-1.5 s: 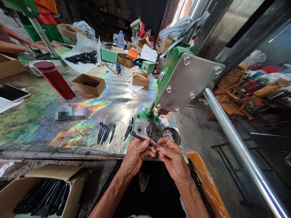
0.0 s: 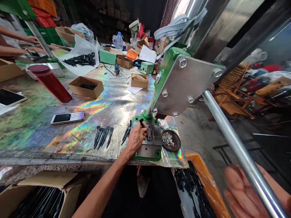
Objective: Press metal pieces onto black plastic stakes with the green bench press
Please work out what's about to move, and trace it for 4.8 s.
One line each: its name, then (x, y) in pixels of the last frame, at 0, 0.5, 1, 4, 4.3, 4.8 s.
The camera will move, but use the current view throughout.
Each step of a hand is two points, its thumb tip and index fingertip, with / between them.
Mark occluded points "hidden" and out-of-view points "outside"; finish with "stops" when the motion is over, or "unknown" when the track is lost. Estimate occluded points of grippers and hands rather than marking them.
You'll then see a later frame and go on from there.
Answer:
black plastic stake: (143, 125) (148, 126) (151, 125) hidden hidden hidden
black plastic stake: hidden hidden hidden hidden (122, 131) (118, 138)
steel press lever with red grip: hidden hidden (196, 145) hidden (247, 164) (247, 164)
left hand: (146, 129)/(147, 129) (147, 131)/(151, 130) (147, 133)/(153, 131) (121, 137)/(123, 136) (120, 138)/(121, 137) (122, 141)/(122, 140)

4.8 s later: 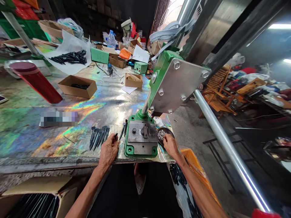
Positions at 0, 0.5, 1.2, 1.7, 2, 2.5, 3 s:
black plastic stake: (115, 138) (114, 136) (137, 142) (135, 142) (136, 143) (137, 142) (140, 132)
left hand: (119, 141)/(118, 140) (121, 138)/(119, 138) (146, 143)/(142, 142) (142, 143)/(139, 143) (142, 145)/(139, 143) (144, 145)/(143, 143) (144, 134)/(145, 134)
right hand: (165, 139)/(163, 140) (168, 136)/(166, 138) (157, 145)/(156, 147) (150, 149)/(149, 146) (150, 149)/(149, 147) (149, 149)/(150, 148) (149, 138)/(150, 135)

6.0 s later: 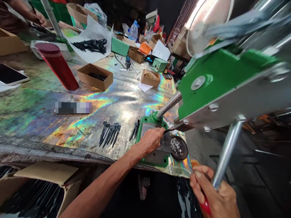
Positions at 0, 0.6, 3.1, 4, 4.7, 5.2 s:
black plastic stake: hidden hidden hidden (129, 137) (131, 138) (147, 144)
steel press lever with red grip: (225, 159) (220, 151) hidden (282, 194) stops
left hand: (158, 136)/(162, 136) (159, 136)/(162, 134) (127, 135)/(129, 134) (132, 141)/(131, 140) (143, 143)/(137, 141) (159, 151)/(152, 147)
right hand: (195, 169)/(192, 174) (202, 174)/(198, 174) unknown

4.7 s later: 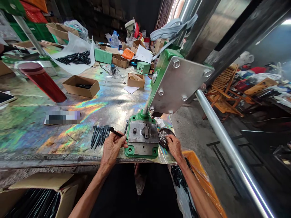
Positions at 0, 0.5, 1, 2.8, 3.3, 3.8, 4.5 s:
black plastic stake: (118, 134) (130, 136) (134, 141) (140, 123) (143, 123) (148, 123) (151, 124)
steel press lever with red grip: (233, 153) (233, 153) (233, 153) (231, 153) (215, 147) (203, 142) (201, 138)
left hand: (128, 136)/(124, 136) (140, 139)/(136, 138) (143, 144)/(141, 142) (144, 127)/(144, 126) (143, 129)/(146, 129) (144, 131)/(149, 128) (146, 131)/(150, 128)
right hand: (167, 137)/(165, 138) (164, 138)/(161, 136) (150, 148)/(150, 146) (260, 171)/(226, 155) unknown

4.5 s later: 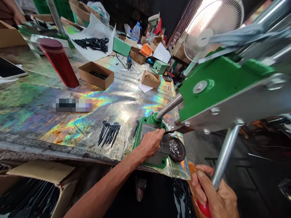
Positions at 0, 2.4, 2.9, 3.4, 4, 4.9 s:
black plastic stake: (167, 132) hidden hidden (121, 134) stops
black plastic stake: (136, 129) (137, 125) (131, 133) (132, 138) (146, 145) (156, 159)
steel press lever with red grip: (224, 160) (264, 189) (273, 193) stops
left hand: (159, 137)/(163, 135) (133, 130)/(133, 128) (132, 138)/(132, 137) (134, 141)/(133, 141) (155, 149)/(148, 144) (166, 163)/(157, 156)
right hand: (197, 166)/(197, 166) (266, 199)/(232, 207) (175, 149)/(173, 148) (176, 148)/(174, 148) (180, 149)/(179, 150) (173, 163)/(170, 165)

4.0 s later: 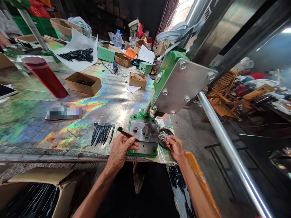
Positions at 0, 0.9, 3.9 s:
black plastic stake: (128, 134) (136, 144) (149, 123)
steel press lever with red grip: (233, 154) (233, 154) (202, 144)
left hand: (137, 137)/(133, 136) (145, 146)/(140, 143) (145, 130)/(150, 126)
right hand: (166, 137)/(167, 139) (153, 146)/(152, 148) (187, 162)/(184, 157)

